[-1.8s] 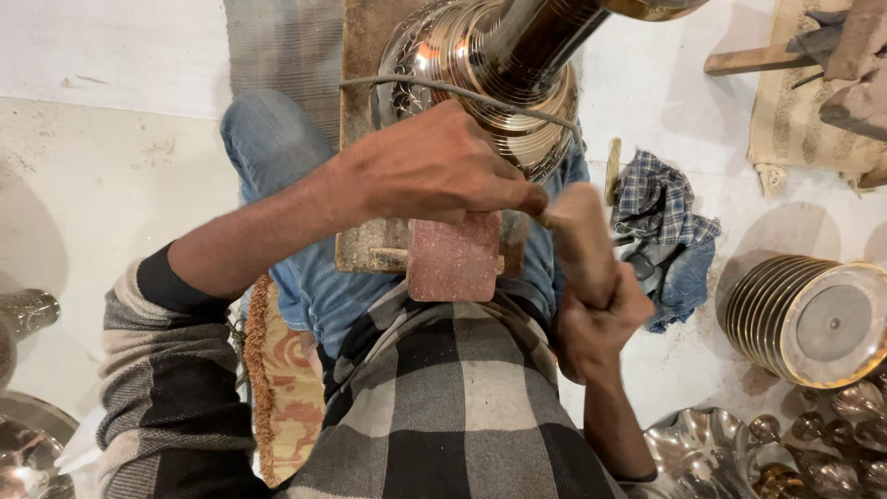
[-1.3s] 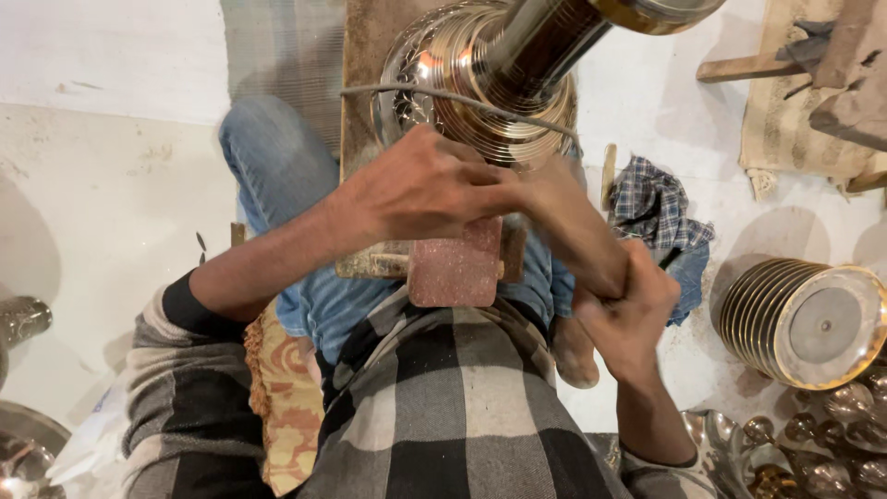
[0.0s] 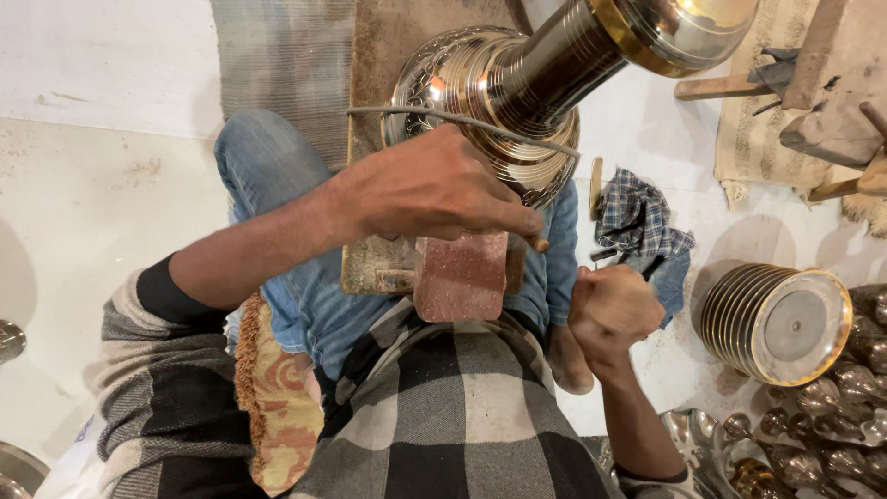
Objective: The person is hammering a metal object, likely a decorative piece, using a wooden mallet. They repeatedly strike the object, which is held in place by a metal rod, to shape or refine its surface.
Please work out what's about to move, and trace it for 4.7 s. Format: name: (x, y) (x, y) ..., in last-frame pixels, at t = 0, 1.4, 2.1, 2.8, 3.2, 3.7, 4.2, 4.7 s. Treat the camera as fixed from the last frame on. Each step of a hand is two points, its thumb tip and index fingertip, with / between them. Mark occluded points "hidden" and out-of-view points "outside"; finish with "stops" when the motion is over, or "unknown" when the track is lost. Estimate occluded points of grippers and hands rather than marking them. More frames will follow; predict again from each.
wooden mallet stick: (619, 302) (501, 175) (488, 196) (505, 179) (479, 184) (553, 191) (600, 220) (620, 268)
small engraving chisel: (529, 237) (419, 228) (422, 245) (427, 223) (435, 237) (437, 236) (511, 200) (554, 228)
left hand: (511, 213)/(545, 219) (432, 200)/(436, 197) (446, 210)/(443, 200) (454, 199)/(447, 192) (451, 208)/(455, 205) (453, 208)/(469, 189) (481, 208)/(509, 199) (523, 200)/(564, 212)
right hand: (588, 268)/(596, 279) (615, 222)/(605, 170) (610, 200)/(625, 195) (598, 265)/(604, 229) (607, 212)/(617, 192) (648, 218)/(659, 198) (595, 273)/(611, 257) (551, 295)/(563, 297)

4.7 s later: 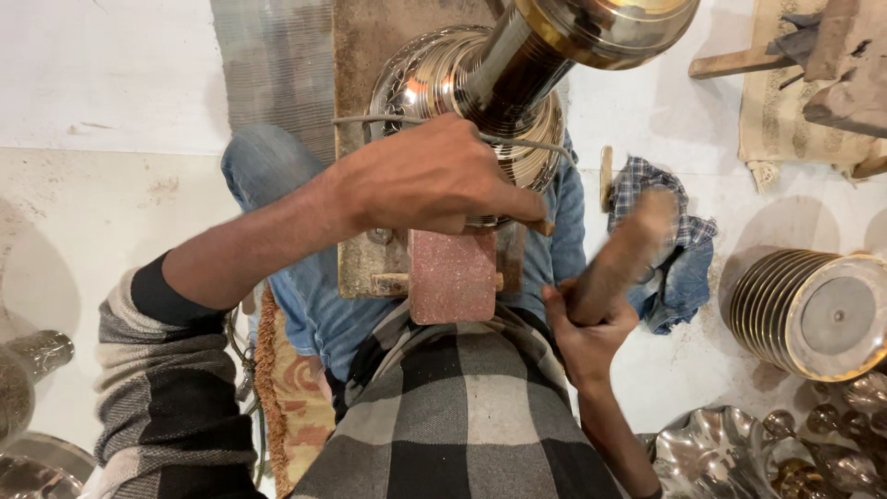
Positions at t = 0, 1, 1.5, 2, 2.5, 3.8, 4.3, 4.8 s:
wooden mallet stick: (619, 261) (552, 197) (573, 216) (524, 264) (550, 248) (565, 267) (629, 231) (578, 209)
small engraving chisel: (535, 223) (495, 192) (471, 174) (414, 107) (452, 163) (528, 238) (495, 216) (436, 216)
left hand: (503, 196)/(544, 206) (465, 213)/(457, 194) (465, 173)/(487, 168) (422, 119)/(432, 112) (447, 173)/(460, 158) (498, 215)/(526, 221) (487, 222)/(487, 208) (438, 204)/(432, 193)
right hand: (548, 291)/(561, 293) (634, 240)/(643, 198) (522, 258)/(530, 258) (565, 267)/(566, 256) (578, 245)/(588, 238) (565, 266)/(579, 272) (631, 266)/(643, 247) (646, 259)/(659, 230)

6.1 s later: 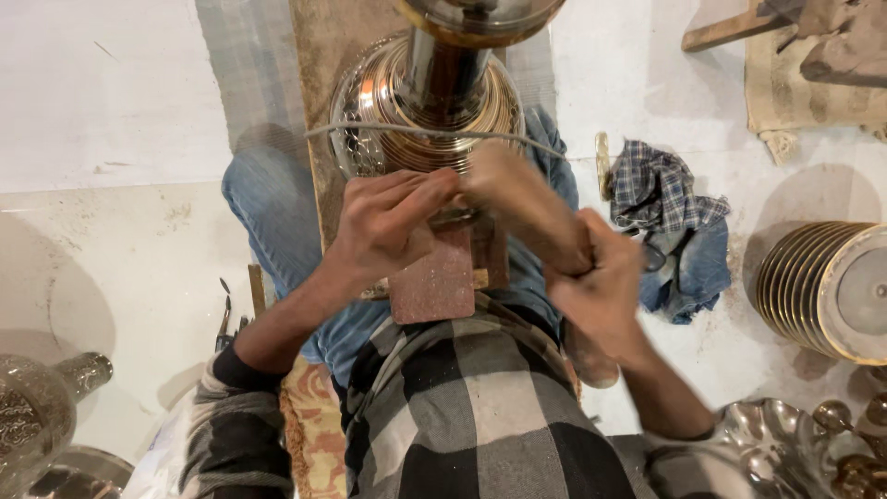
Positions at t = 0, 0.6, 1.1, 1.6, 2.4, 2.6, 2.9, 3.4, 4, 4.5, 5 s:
wooden mallet stick: (538, 212) (610, 279) (581, 281) (586, 199) (533, 183) (473, 172) (432, 191) (420, 191) (601, 190) (605, 213) (549, 248)
small engraving chisel: (455, 197) (497, 225) (502, 229) (449, 195) (390, 232) (392, 235) (401, 248) (405, 245) (370, 161) (478, 200) (495, 222)
left hand: (440, 193)/(451, 185) (471, 203)/(497, 211) (459, 204)/(490, 206) (418, 192)/(438, 181) (395, 197)/(406, 195) (399, 198)/(402, 194) (414, 214)/(412, 204) (416, 210)/(416, 196) (386, 164)/(396, 149) (434, 185)/(476, 177) (470, 209)/(498, 207)
right hand: (551, 265)/(556, 246) (528, 265)/(543, 257) (540, 253)/(547, 265) (603, 240)/(622, 220) (585, 213)/(605, 174) (560, 200)/(560, 164) (509, 178)/(526, 158) (529, 192)/(535, 165) (517, 219)/(532, 216) (543, 258)/(553, 253) (527, 267)/(541, 264)

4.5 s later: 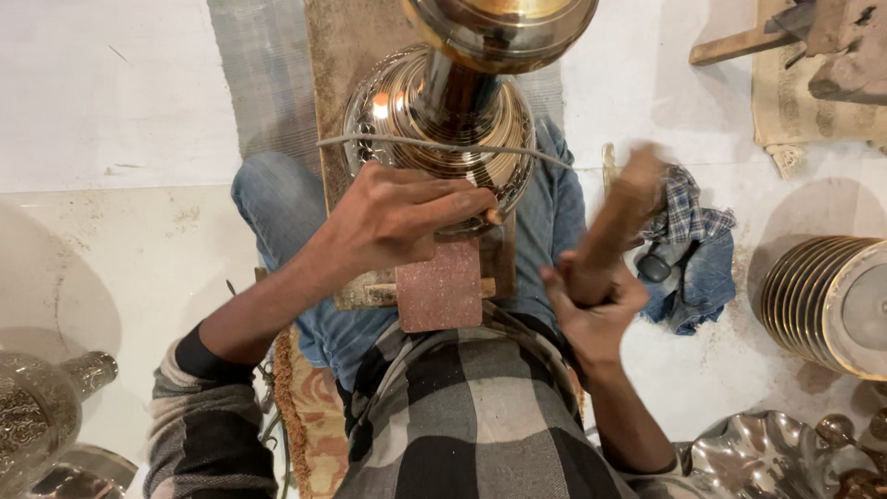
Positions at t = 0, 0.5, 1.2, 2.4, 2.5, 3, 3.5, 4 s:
wooden mallet stick: (613, 229) (556, 262) (555, 263) (555, 236) (609, 220) (512, 166) (555, 227) (532, 251)
small engraving chisel: (488, 215) (505, 237) (511, 242) (499, 209) (482, 198) (407, 216) (470, 196) (500, 204)
left hand: (445, 199)/(487, 193) (480, 224)/(508, 222) (480, 213)/(515, 231) (464, 206)/(493, 195) (439, 187)/(481, 181) (410, 193)/(424, 181) (460, 213)/(484, 193) (467, 198)/(502, 195)
right hand: (550, 272)/(561, 267) (534, 280)/(548, 278) (512, 271)/(529, 273) (558, 274)/(566, 269) (582, 270)/(586, 255) (618, 195)/(618, 163) (573, 270)/(577, 257) (519, 293)/(536, 274)

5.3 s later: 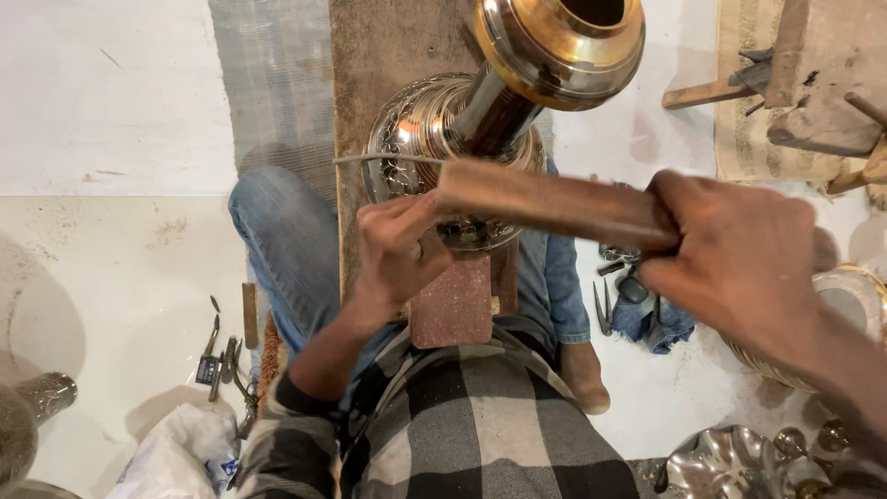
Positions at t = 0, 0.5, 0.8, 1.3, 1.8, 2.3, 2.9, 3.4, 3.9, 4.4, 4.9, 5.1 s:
wooden mallet stick: (596, 213) (527, 192) (507, 187) (633, 248) (634, 320) (566, 283) (598, 282) (569, 243) (521, 207) (522, 225) (604, 291) (568, 286)
small engraving chisel: (432, 219) (410, 251) (407, 245) (480, 223) (496, 251) (505, 225) (502, 232) (451, 214) (403, 252) (403, 263) (465, 243) (480, 248)
left hand: (430, 209)/(455, 185) (415, 228)/(422, 202) (415, 226)/(425, 209) (463, 229)/(481, 208) (477, 246)/(502, 237) (475, 233)/(512, 207) (476, 238)/(511, 217) (472, 233)/(474, 201) (410, 230)/(417, 207) (426, 237)/(412, 218) (462, 265)/(467, 230) (467, 254)/(482, 230)
right hand: (653, 237)/(662, 216) (633, 228)/(669, 195) (624, 224)/(640, 197) (604, 279)/(612, 261) (580, 317)/(594, 304) (529, 315)/(550, 304) (584, 322)/(607, 283) (619, 298)/(624, 240) (621, 243)/(544, 184) (610, 250)/(561, 200) (620, 305)/(618, 264) (601, 324)/(607, 289)

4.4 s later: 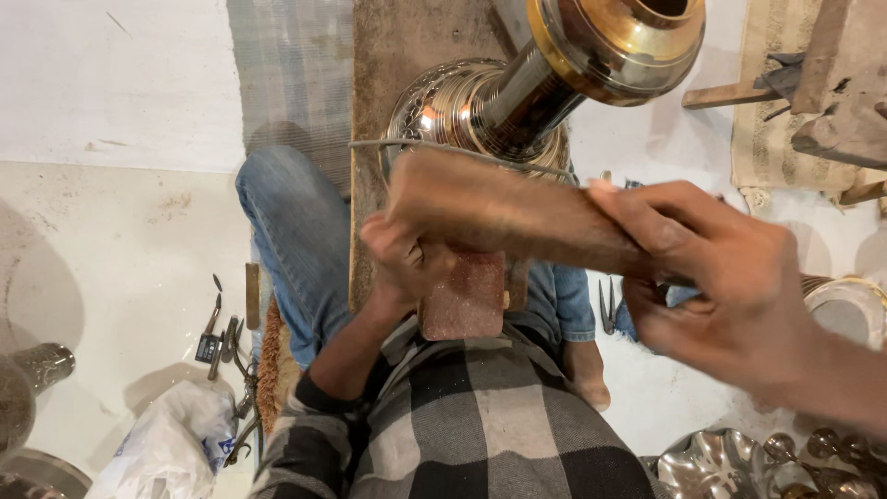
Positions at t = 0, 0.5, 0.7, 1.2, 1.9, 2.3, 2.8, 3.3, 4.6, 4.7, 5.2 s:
wooden mallet stick: (547, 222) (624, 293) (585, 285) (577, 276) (566, 235) (558, 225) (565, 218) (562, 240) (594, 249) (586, 250) (661, 245)
small engraving chisel: (417, 254) (484, 237) (498, 242) (493, 208) (456, 214) (436, 227) (416, 248) hidden (540, 176) (548, 187) (566, 199)
left hand: (442, 228)/(429, 208) (480, 259)/(487, 223) (484, 247)/(502, 224) (449, 192)/(497, 186) (445, 206)/(482, 192) (439, 214)/(465, 197) (426, 226)/(436, 219) (434, 220)/(444, 219) (494, 197)/(544, 156) (484, 204)/(545, 169) (506, 192)/(562, 182)
right hand: (636, 253)/(592, 199) (637, 308)/(642, 267) (614, 326)/(626, 291) (564, 323)/(595, 281) (629, 291)/(633, 229) (628, 270)/(607, 220) (638, 270)/(569, 206) (607, 264)/(571, 222) (569, 288)/(601, 254) (572, 289)/(610, 250) (634, 301)/(665, 253)

